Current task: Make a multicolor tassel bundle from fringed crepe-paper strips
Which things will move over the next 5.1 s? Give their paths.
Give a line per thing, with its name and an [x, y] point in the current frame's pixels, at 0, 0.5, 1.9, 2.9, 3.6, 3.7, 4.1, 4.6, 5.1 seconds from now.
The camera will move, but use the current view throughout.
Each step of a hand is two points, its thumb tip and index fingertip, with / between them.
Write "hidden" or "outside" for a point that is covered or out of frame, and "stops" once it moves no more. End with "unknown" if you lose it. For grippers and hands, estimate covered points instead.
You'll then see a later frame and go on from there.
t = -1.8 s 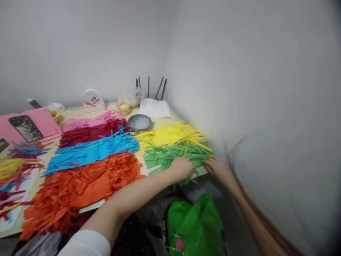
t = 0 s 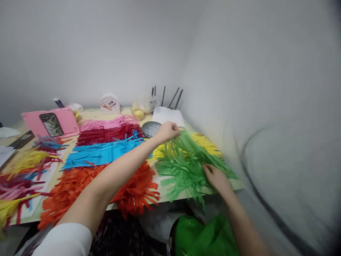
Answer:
green fringed crepe-paper strip: [191, 148] [132, 137] [66, 145] [70, 169] [82, 154] [83, 159] [83, 162] [87, 165] [82, 170]
green fringed crepe-paper strip: hidden hidden [142, 154] [78, 169] stops
left hand: [180, 134]/[177, 134] [126, 139]/[125, 141] [47, 143]/[46, 144] [68, 156]/[74, 151] [65, 151]/[69, 152] [63, 155]/[70, 152] [53, 172]/[63, 166] [72, 167]/[67, 172] [72, 170]/[71, 175]
right hand: [200, 165]/[201, 164] [172, 161]/[170, 155] [148, 149]/[153, 153] [74, 159]/[87, 156] [90, 147]/[94, 147] [94, 150]/[95, 148] [107, 161]/[106, 161] [112, 160]/[110, 161] [87, 168]/[98, 171]

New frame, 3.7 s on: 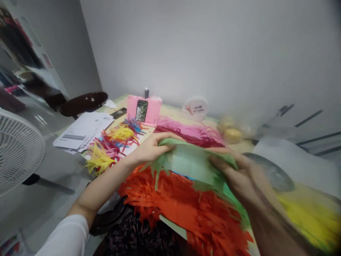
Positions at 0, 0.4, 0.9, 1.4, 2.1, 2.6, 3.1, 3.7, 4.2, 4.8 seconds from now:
green fringed crepe-paper strip: [191, 162] [194, 168] [190, 171] [187, 175] [192, 178] [196, 176] [195, 172] [192, 171] [195, 172] [195, 168]
left hand: [175, 147]/[180, 148] [168, 162]/[178, 163] [177, 164]/[168, 165] [176, 167]/[171, 170] [182, 169]/[173, 174] [171, 165]/[186, 165] [171, 163]/[179, 170] [178, 166]/[177, 166] [189, 168]/[189, 172] [188, 166]/[185, 169]
right hand: [208, 160]/[205, 156] [216, 181]/[220, 183] [228, 186]/[217, 182] [192, 176]/[201, 186] [202, 180]/[211, 190] [212, 180]/[208, 177] [216, 183]/[211, 187] [205, 176]/[202, 169] [209, 178]/[207, 177] [212, 174]/[204, 175]

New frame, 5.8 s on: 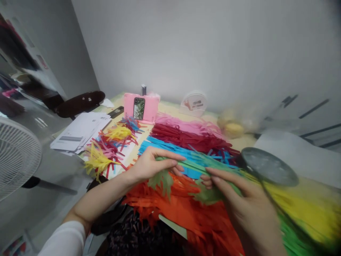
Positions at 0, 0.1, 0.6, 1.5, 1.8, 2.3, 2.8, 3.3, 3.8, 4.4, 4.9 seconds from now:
green fringed crepe-paper strip: [193, 167] [193, 167] [189, 175] [188, 162] [197, 154] [179, 134] [171, 136] [156, 125] [169, 159] [162, 169] [160, 180]
left hand: [182, 163]/[186, 162] [181, 163]/[185, 163] [180, 171]/[181, 169] [181, 153]/[185, 155] [193, 145]/[195, 146] [187, 111]/[186, 115] [188, 120]/[186, 122] [158, 99]/[155, 101] [185, 158]/[184, 159] [175, 168]/[175, 171] [171, 176]/[171, 176]
right hand: [208, 175]/[203, 170] [207, 175]/[204, 171] [212, 185]/[203, 185] [189, 164]/[185, 164] [199, 145]/[195, 147] [244, 138]/[243, 146] unknown

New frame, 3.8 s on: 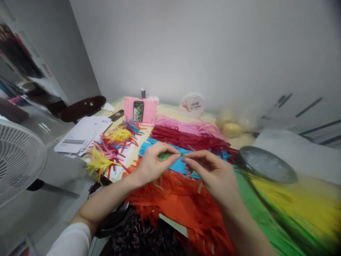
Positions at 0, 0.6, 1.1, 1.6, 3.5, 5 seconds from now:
green fringed crepe-paper strip: [166, 158] [159, 168] [157, 178] [156, 180] [115, 136] [115, 136]
green fringed crepe-paper strip: [246, 192] [246, 192] [246, 192] [246, 192] [235, 188] [193, 154]
left hand: [180, 156]/[180, 158] [172, 166]/[172, 169] [169, 174]/[169, 175] [164, 178]/[168, 173] [159, 132]/[160, 129] [173, 144]/[173, 147]
right hand: [184, 159]/[184, 160] [175, 169]/[174, 170] [170, 175]/[170, 174] [165, 178]/[166, 176] [255, 202]/[255, 203] [230, 155]/[238, 152]

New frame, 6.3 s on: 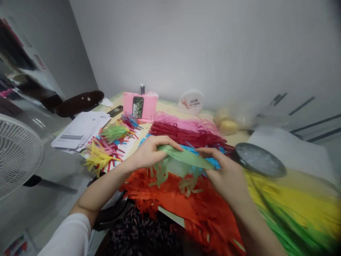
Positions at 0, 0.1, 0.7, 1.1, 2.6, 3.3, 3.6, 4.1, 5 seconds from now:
green fringed crepe-paper strip: [185, 162] [186, 159] [194, 168] [193, 167] [185, 168] [186, 178] [187, 178] [186, 176] [184, 175]
left hand: [166, 152]/[182, 153] [165, 153]/[181, 147] [171, 159]/[178, 163] [163, 165]/[176, 169] [173, 163]/[168, 164] [171, 168]/[175, 169] [171, 169]/[171, 177] [175, 173]/[173, 170] [174, 170]/[171, 174]
right hand: [205, 165]/[194, 152] [205, 163]/[198, 158] [215, 178]/[213, 173] [219, 175]/[214, 176] [191, 167]/[193, 172] [204, 181]/[203, 182] [206, 186]/[205, 194] [197, 179]/[196, 172] [204, 185]/[197, 184]

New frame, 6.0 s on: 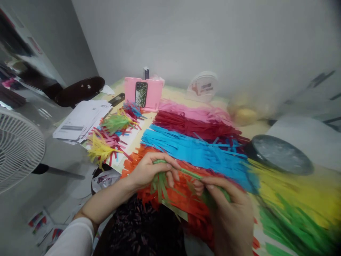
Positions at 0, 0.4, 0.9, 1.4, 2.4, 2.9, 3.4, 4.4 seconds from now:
green fringed crepe-paper strip: [190, 174] [183, 177] [190, 181] [175, 181] [166, 174] [159, 193] [147, 198] [149, 199]
left hand: [175, 167]/[176, 170] [170, 176]/[173, 184] [173, 173]/[174, 173] [170, 175]/[179, 180] [174, 141]/[176, 146] [168, 160]/[176, 152] [161, 176]/[162, 177] [165, 189]/[163, 189]
right hand: [201, 181]/[200, 180] [205, 185]/[199, 189] [205, 192]/[192, 177] [174, 187]/[175, 191] [272, 116]/[270, 120] unknown

